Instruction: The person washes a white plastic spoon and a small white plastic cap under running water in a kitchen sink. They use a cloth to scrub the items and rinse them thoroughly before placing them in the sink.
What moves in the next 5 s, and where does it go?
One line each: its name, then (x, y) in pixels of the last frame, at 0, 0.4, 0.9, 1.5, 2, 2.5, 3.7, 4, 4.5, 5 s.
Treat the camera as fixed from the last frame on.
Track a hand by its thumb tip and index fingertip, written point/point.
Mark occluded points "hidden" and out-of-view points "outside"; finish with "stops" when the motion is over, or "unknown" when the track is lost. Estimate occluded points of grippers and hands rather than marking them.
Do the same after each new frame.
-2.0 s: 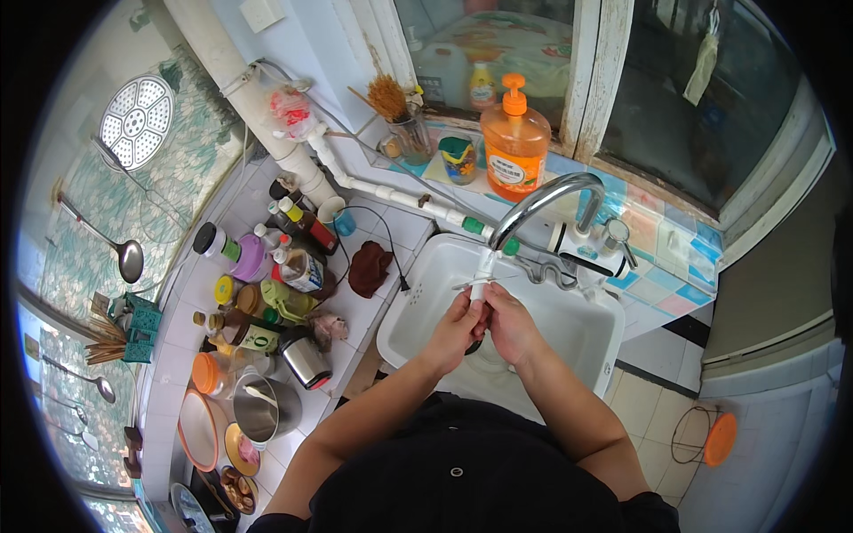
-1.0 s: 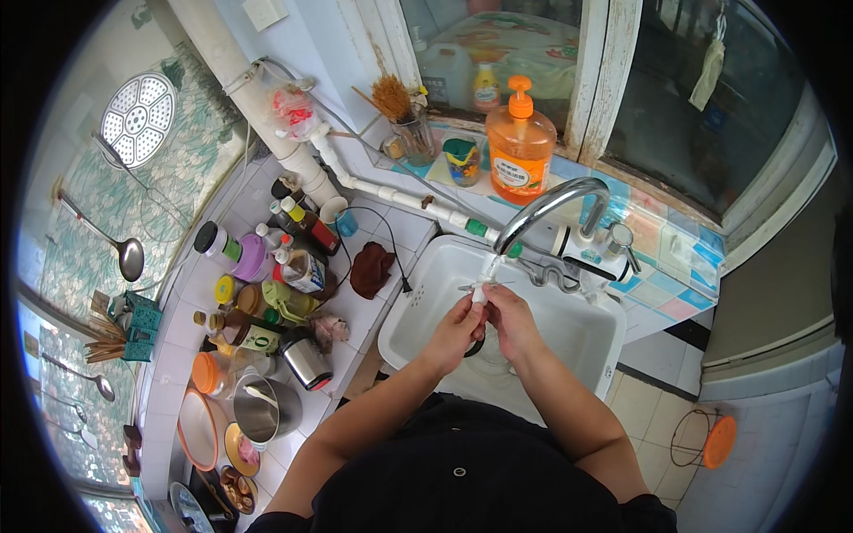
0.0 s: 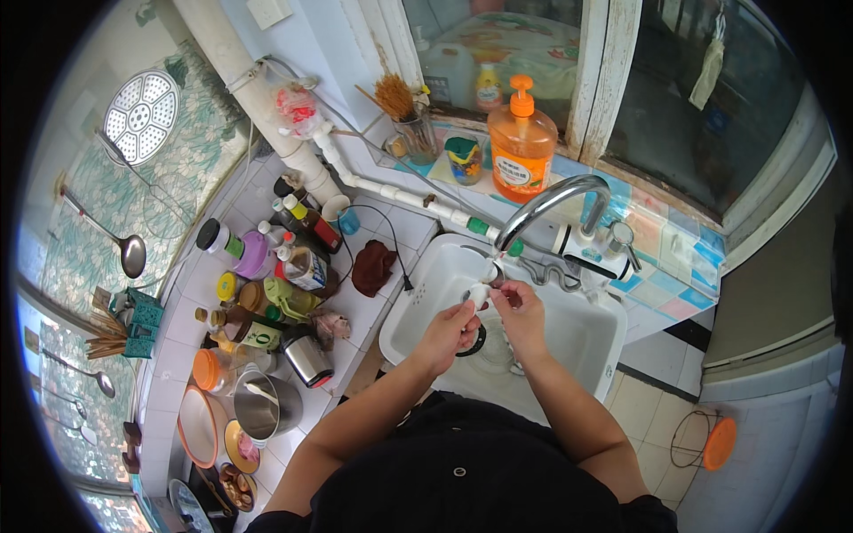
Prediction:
white plastic chopper shaft with curved metal blades: (480, 293) (479, 296) (455, 294) (470, 304) (459, 294) (463, 304) (469, 286) (476, 289) (470, 305) (445, 313)
white dishcloth with blue stripes: (513, 362) (513, 362) (513, 362) (513, 362) (513, 362) (513, 362) (513, 362) (513, 362) (513, 362) (539, 307)
left hand: (470, 301)/(484, 310) (469, 304)/(481, 312) (439, 301)/(460, 309) (453, 308)/(469, 320) (446, 302)/(464, 309) (443, 318)/(460, 315) (459, 305)/(469, 305) (468, 299)/(476, 307) (462, 320)/(461, 315) (435, 322)/(448, 327)
right hand: (494, 293)/(498, 289) (497, 289)/(495, 291) (524, 286)/(519, 283) (502, 309)/(506, 295) (509, 309)/(510, 292) (520, 300)/(501, 308) (552, 305)/(542, 306) (557, 334)/(556, 329) (557, 361)/(560, 356) (511, 359)/(517, 345)

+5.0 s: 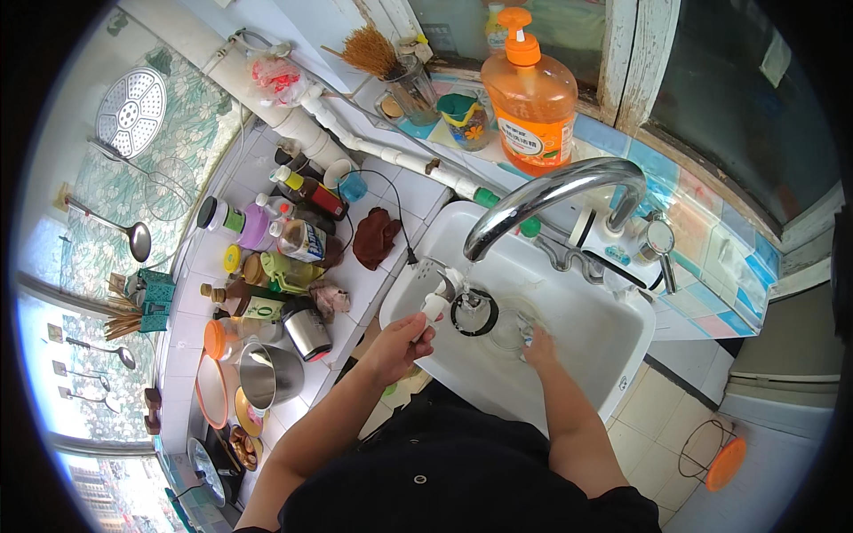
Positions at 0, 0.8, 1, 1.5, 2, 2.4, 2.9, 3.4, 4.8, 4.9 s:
white plastic chopper shaft with curved metal blades: (436, 304) (460, 319) (462, 315) (461, 319) (471, 313) (468, 313) (448, 316) (444, 318) (483, 306) (494, 301)
white dishcloth with blue stripes: (525, 333) (406, 421) (341, 461) (330, 432) (333, 438) (319, 472) (276, 463) (271, 454) (418, 455) (428, 464)
left hand: (423, 315)/(439, 320) (448, 325)/(469, 337) (452, 323)/(475, 338) (457, 334)/(479, 347) (465, 323)/(483, 333) (464, 324)/(478, 331) (432, 319)/(455, 334) (430, 323)/(449, 339) (476, 321)/(462, 312) (470, 310)/(467, 319)
right hand: (525, 344)/(534, 329) (549, 319)/(533, 293) (517, 328)/(515, 298) (503, 290)/(517, 280) (524, 290)/(532, 279) (565, 306)/(577, 293) (511, 302)/(504, 280) (494, 298)/(494, 284) (526, 283)/(527, 278) (533, 287)/(533, 281)

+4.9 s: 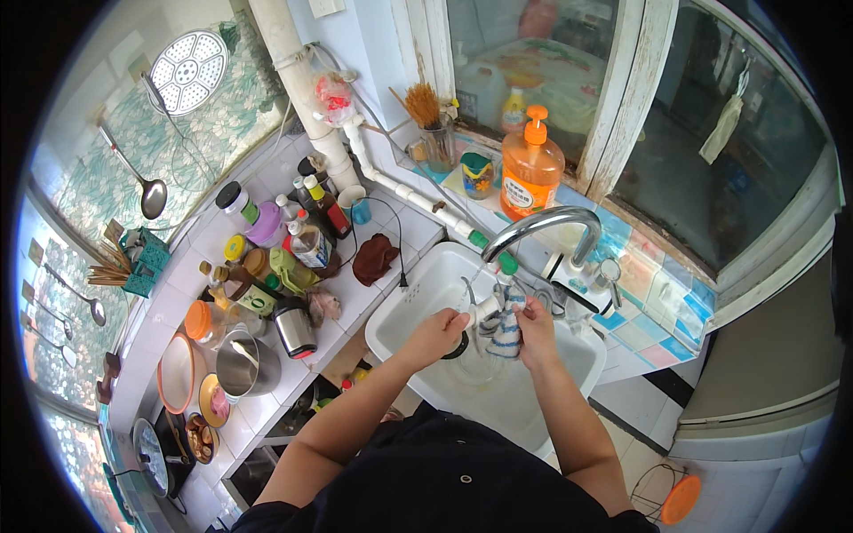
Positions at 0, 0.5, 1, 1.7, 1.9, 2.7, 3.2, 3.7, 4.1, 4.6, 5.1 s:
white plastic chopper shaft with curved metal blades: (482, 310) (466, 308) (455, 304) (467, 304) (468, 302) (463, 297) (462, 301) (459, 305) (455, 301) (466, 297) (461, 291)
white dishcloth with blue stripes: (503, 322) (486, 299) (475, 301) (494, 311) (498, 309) (483, 294) (493, 308) (484, 304) (495, 306) (501, 302) (513, 315)
left hand: (464, 315)/(457, 325) (453, 307)/(459, 331) (445, 306)/(445, 322) (453, 300)/(456, 322) (459, 310)/(461, 322) (458, 306)/(456, 329) (456, 312)/(442, 324) (457, 318)/(441, 314) (450, 319)/(439, 308) (460, 316)/(457, 288) (457, 305)/(447, 294)
right hand: (513, 304)/(513, 300) (483, 298)/(488, 293) (477, 300)/(481, 291) (489, 302)/(490, 293) (497, 291)/(498, 288) (483, 292)/(491, 286) (509, 289)/(506, 290) (485, 299)/(496, 299) (495, 299)/(502, 298) (504, 300)/(510, 295) (523, 308)/(525, 302)

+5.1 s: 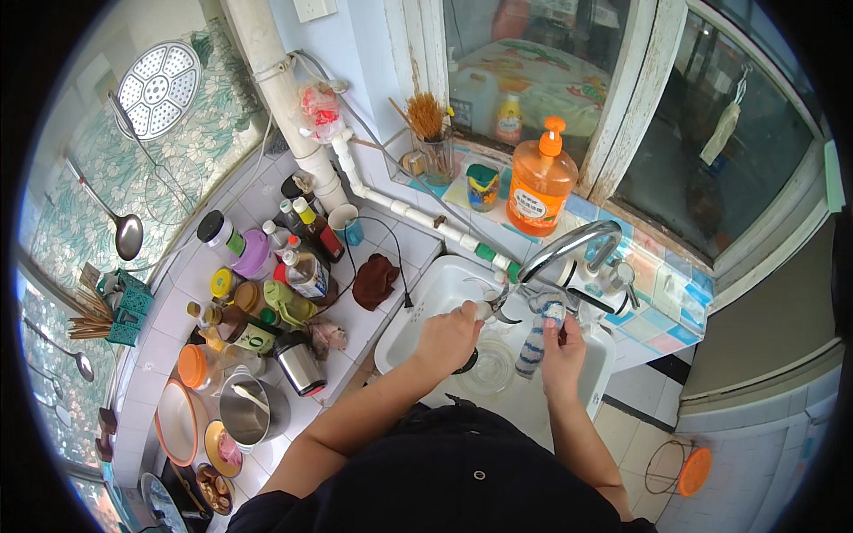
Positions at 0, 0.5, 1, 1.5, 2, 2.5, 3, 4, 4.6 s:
white dishcloth with blue stripes: (540, 329) (513, 317) (506, 324) (510, 314) (509, 319) (513, 319) (545, 321) (497, 358) (556, 374)
left hand: (479, 325)/(468, 315) (492, 336)/(488, 317) (486, 333)/(482, 312) (482, 341)/(484, 315) (484, 337)/(485, 316) (487, 333)/(481, 315) (460, 309)/(466, 319) (480, 325)/(468, 317) (463, 316)/(466, 318)
right hand: (549, 321)/(548, 315) (510, 317)/(519, 316) (505, 316)/(524, 314) (505, 318)/(523, 317) (504, 322)/(520, 314) (506, 316)/(527, 301) (571, 322)/(571, 309) (502, 351)/(504, 344) (567, 369)/(571, 353)

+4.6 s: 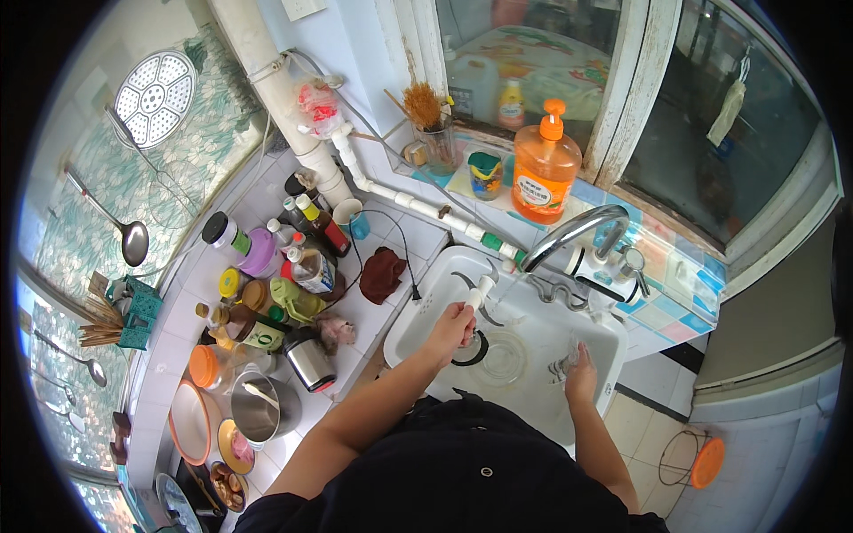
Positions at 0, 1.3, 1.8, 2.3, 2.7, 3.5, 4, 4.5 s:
white plastic chopper shaft with curved metal blades: (477, 294) (485, 315) stops
white dishcloth with blue stripes: (566, 364) (537, 325) (523, 331) (519, 307) (512, 306) (537, 311) (517, 311) (519, 332)
left hand: (470, 307)/(474, 309) (468, 325)/(480, 323) (471, 329)/(481, 331) (473, 321)/(481, 316) (477, 326)/(486, 324) (469, 326)/(477, 320) (475, 327)/(478, 318) (468, 318)/(474, 329)
right hand: (578, 359)/(582, 342) (562, 310)/(537, 299) (517, 313)/(511, 312) (515, 316)/(517, 300) (518, 323)/(516, 304) (529, 309)/(528, 300) (512, 318)/(513, 304) (517, 322)/(513, 306)

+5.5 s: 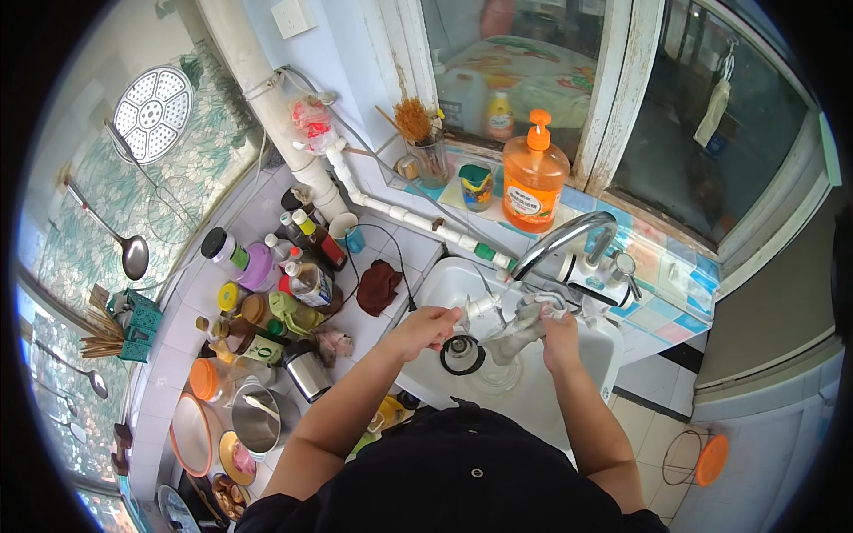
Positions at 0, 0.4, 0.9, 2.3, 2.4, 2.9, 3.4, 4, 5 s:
white plastic chopper shaft with curved metal blades: (477, 309) (475, 297) (490, 310) (500, 299) (502, 299) (488, 300) (476, 311) (481, 311) (465, 312)
white dishcloth with blue stripes: (521, 328) (561, 325) (515, 319) (504, 338) (506, 338) (504, 328) (538, 353) (514, 374) (514, 374)
left hand: (460, 310)/(457, 329) (459, 310)/(465, 321) (481, 324)/(479, 332) (478, 333)/(492, 304) (480, 336)/(494, 307) (467, 336)/(482, 309) (456, 328)/(463, 307) (456, 337)/(469, 316) (444, 328)/(450, 311)
right hand: (542, 307)/(541, 301) (586, 315)/(582, 311) (528, 305)/(527, 304) (517, 323)/(507, 316) (518, 322)/(507, 315) (519, 323)/(514, 314) (537, 347)/(542, 334) (504, 317)/(501, 302) (503, 310)/(498, 299)

